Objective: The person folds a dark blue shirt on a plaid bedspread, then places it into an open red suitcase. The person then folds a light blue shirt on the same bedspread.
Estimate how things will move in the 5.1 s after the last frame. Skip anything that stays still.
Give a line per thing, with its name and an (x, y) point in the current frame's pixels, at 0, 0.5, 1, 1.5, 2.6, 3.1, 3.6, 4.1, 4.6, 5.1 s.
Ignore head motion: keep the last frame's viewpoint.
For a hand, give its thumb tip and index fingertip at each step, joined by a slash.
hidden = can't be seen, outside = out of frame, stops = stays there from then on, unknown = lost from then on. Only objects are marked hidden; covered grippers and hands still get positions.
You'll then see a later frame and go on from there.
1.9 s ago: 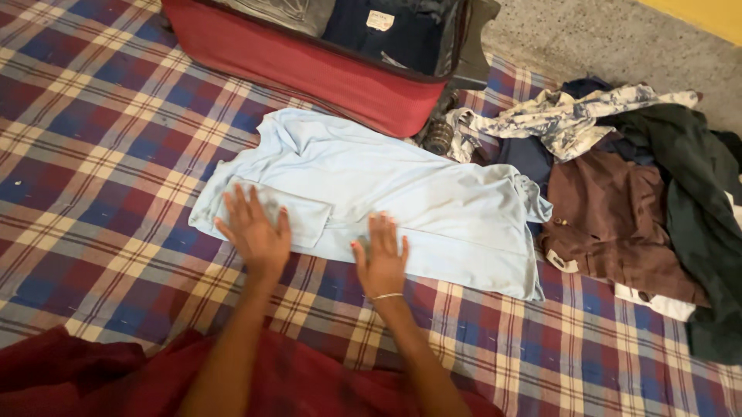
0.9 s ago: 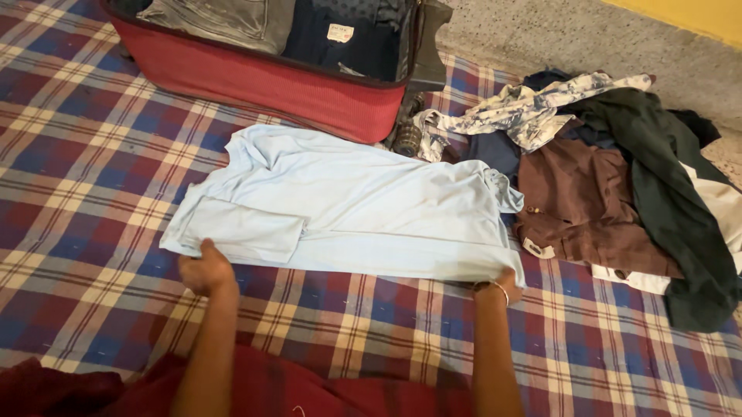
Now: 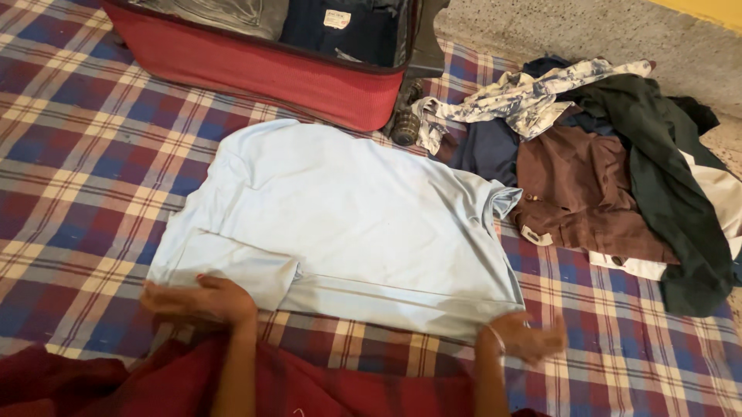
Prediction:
light blue shirt: (340, 232) (342, 231) (345, 237) (352, 239) (345, 261) (342, 261) (340, 266) (343, 262) (364, 236) (366, 230)
left hand: (198, 273)/(146, 285) (266, 228)/(222, 214) (301, 140)/(307, 132) (306, 165)/(302, 154) (220, 207)/(222, 212) (274, 199)/(255, 210) (254, 196)/(241, 197) (264, 211)/(248, 212) (284, 108)/(275, 109) (281, 96)/(279, 101)
right hand: (532, 321)/(556, 324) (456, 252)/(482, 244) (463, 191)/(464, 173) (457, 211)/(459, 202) (520, 257)/(512, 261) (477, 249)/(512, 251) (530, 256)/(538, 249) (511, 249)/(524, 254) (548, 169)/(555, 165) (539, 149)/(548, 141)

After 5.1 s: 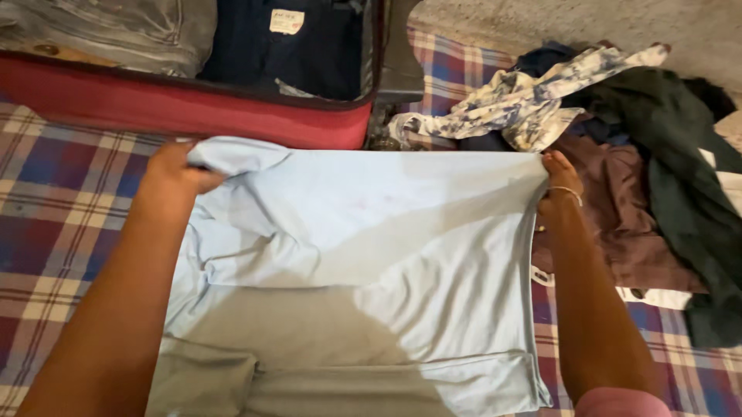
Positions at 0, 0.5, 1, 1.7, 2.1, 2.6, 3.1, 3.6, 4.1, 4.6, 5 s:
light blue shirt: (342, 284) (346, 291) (336, 287) (306, 313) (317, 309) (314, 300) (314, 306) (319, 323) (319, 320) (323, 311) (322, 314)
left hand: (215, 136)/(217, 139) (225, 129)/(235, 129) (197, 156)/(204, 159) (175, 262)/(113, 287) (295, 224)/(286, 197) (206, 205)/(174, 189) (185, 284)/(148, 282) (197, 262)/(179, 270) (162, 206)/(161, 208) (132, 196)/(126, 206) (160, 187)/(159, 182)
right hand: (541, 160)/(550, 148) (536, 179)/(542, 167) (556, 185)/(561, 185) (524, 282)/(529, 268) (449, 248)/(462, 223) (470, 238)/(495, 219) (312, 277)/(316, 260) (231, 326)/(216, 310) (272, 273)/(271, 263) (299, 248)/(323, 217) (297, 249)/(323, 217)

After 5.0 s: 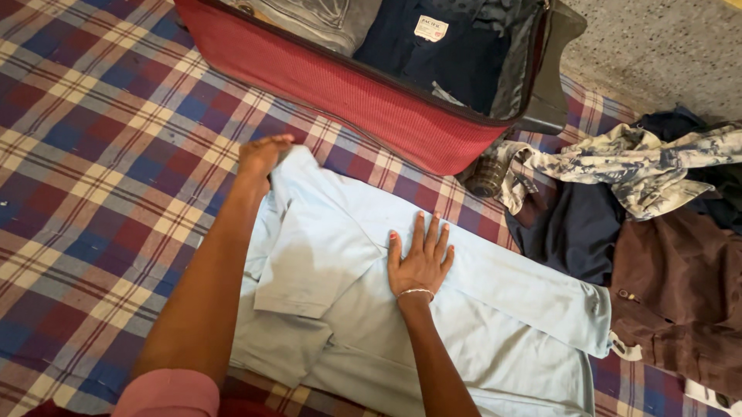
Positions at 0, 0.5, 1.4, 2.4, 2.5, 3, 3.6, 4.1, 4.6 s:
light blue shirt: (388, 303) (387, 303) (398, 326) (398, 337) (400, 337) (399, 324) (394, 318) (386, 315) (386, 315)
left hand: (285, 142)/(286, 138) (271, 156)/(264, 143) (304, 240)/(287, 228) (279, 267)/(277, 248) (263, 270)/(258, 251) (263, 280)/(255, 267) (321, 229)/(304, 210) (304, 240)/(282, 218) (369, 278)/(349, 241)
right hand: (394, 235)/(424, 214) (397, 235)/(425, 212) (325, 298)/(344, 285) (350, 292)/(351, 263) (353, 302)/(359, 274) (355, 302)/(364, 292) (387, 250)/(394, 242) (394, 264)/(404, 251) (484, 299)/(495, 292)

